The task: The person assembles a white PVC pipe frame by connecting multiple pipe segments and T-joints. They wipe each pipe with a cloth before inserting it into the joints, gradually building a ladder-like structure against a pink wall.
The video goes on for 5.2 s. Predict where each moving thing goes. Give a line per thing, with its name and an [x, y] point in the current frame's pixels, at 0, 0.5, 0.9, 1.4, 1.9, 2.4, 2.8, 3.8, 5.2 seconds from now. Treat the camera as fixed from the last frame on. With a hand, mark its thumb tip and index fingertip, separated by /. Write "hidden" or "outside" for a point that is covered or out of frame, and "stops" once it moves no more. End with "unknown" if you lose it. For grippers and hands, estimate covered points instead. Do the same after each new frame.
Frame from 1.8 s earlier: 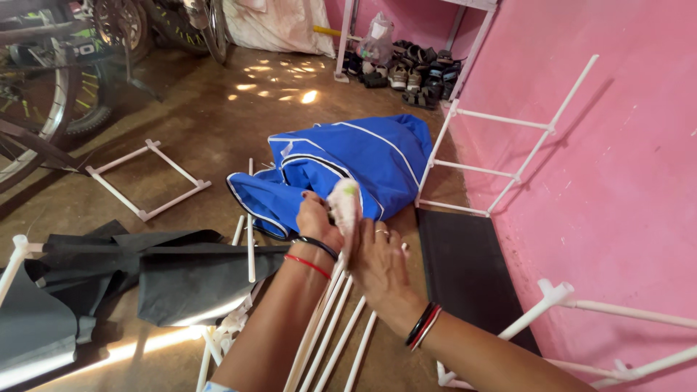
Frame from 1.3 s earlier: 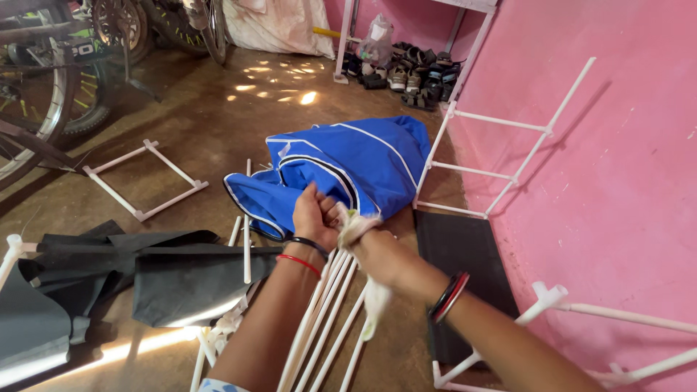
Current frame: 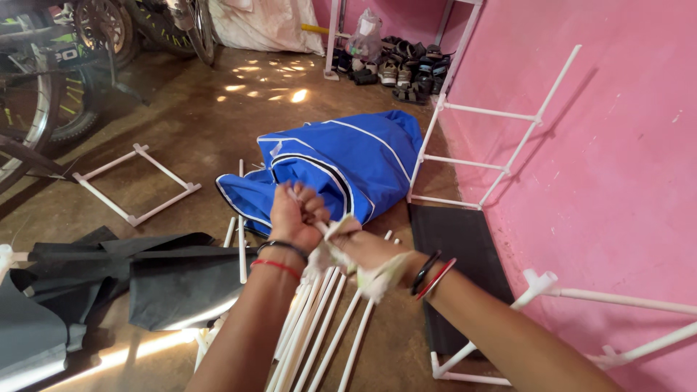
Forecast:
white cloth with green print: [351, 253] [351, 224] [349, 233] [350, 272] [414, 197] [367, 190] [380, 250] [364, 208] [369, 292]
short white PVC pipe: [332, 240] [342, 255] [351, 268] [361, 283] [404, 214] [388, 212] [380, 227] [385, 225] [346, 237]
left hand: [285, 189]/[292, 200] [289, 204]/[299, 210] [289, 209]/[295, 213] [345, 206]/[362, 207] [396, 248]/[404, 258] [357, 210]/[359, 204] [353, 216]/[361, 209] [357, 227]/[349, 232] [336, 192]/[339, 186]
right hand: [335, 249]/[338, 252] [349, 248]/[349, 243] [342, 266]/[339, 261] [348, 243]/[343, 235] [440, 173]/[422, 179] [382, 209]/[386, 203] [376, 251]/[372, 259] [381, 236]/[383, 230] [346, 253]/[343, 246]

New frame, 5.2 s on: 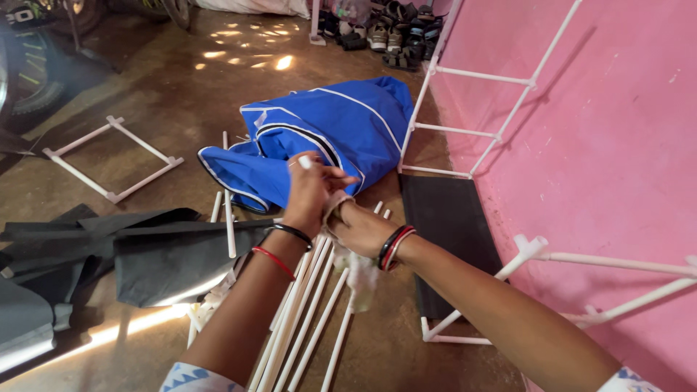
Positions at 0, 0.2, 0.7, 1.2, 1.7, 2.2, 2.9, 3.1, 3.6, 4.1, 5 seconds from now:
white cloth with green print: [354, 261] [354, 234] [411, 147] [329, 157] [329, 202] [352, 242] [370, 241] [372, 205] [361, 166] [470, 213] outside
short white PVC pipe: [330, 207] [365, 180] [401, 189] [368, 196] [337, 202] [335, 212] [333, 202] [335, 184] [386, 149] [441, 155] outside
left hand: [317, 161]/[321, 155] [357, 160]/[361, 148] [378, 222]/[382, 230] [307, 139]/[313, 160] [312, 160]/[315, 181] [306, 166]/[311, 191] [292, 157]/[301, 180] [294, 178]/[301, 208] [361, 180]/[370, 206] [428, 204]/[438, 216] [691, 284]/[681, 277]
right hand: [330, 223]/[327, 216] [349, 193]/[367, 160] [442, 132]/[420, 144] [344, 189]/[342, 166] [340, 211]/[341, 204] [340, 220]/[341, 225] [354, 212]/[351, 213] [377, 182]/[375, 177] [369, 170]/[364, 158] [492, 187]/[485, 178] outside

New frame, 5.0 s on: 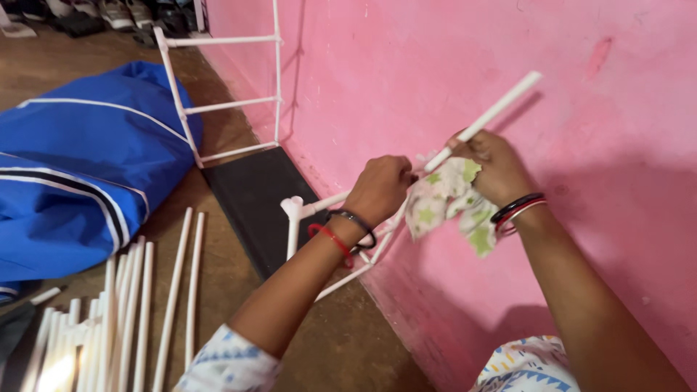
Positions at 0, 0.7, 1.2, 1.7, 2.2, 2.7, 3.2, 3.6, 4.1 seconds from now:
white cloth with green print: [449, 198] [463, 187] [456, 177] [453, 174] [453, 180] [441, 177] [209, 234] [88, 322] [104, 334]
short white PVC pipe: [481, 122] [497, 127] [482, 116] [466, 110] [468, 108] [463, 107] [401, 159] hidden hidden
left hand: [413, 174]/[408, 171] [431, 165]/[439, 154] [428, 158]/[435, 149] [429, 162]/[437, 159] [429, 164]/[435, 161] [417, 168]/[423, 146] [172, 214]/[191, 191] outside [60, 361]/[58, 358]
right hand: [449, 146]/[445, 154] [466, 143]/[461, 141] [457, 140]/[458, 139] [449, 139]/[451, 140] [448, 141]/[450, 143] [472, 111]/[449, 132] [184, 229]/[162, 199] [66, 287]/[77, 279] [84, 308]/[99, 301]

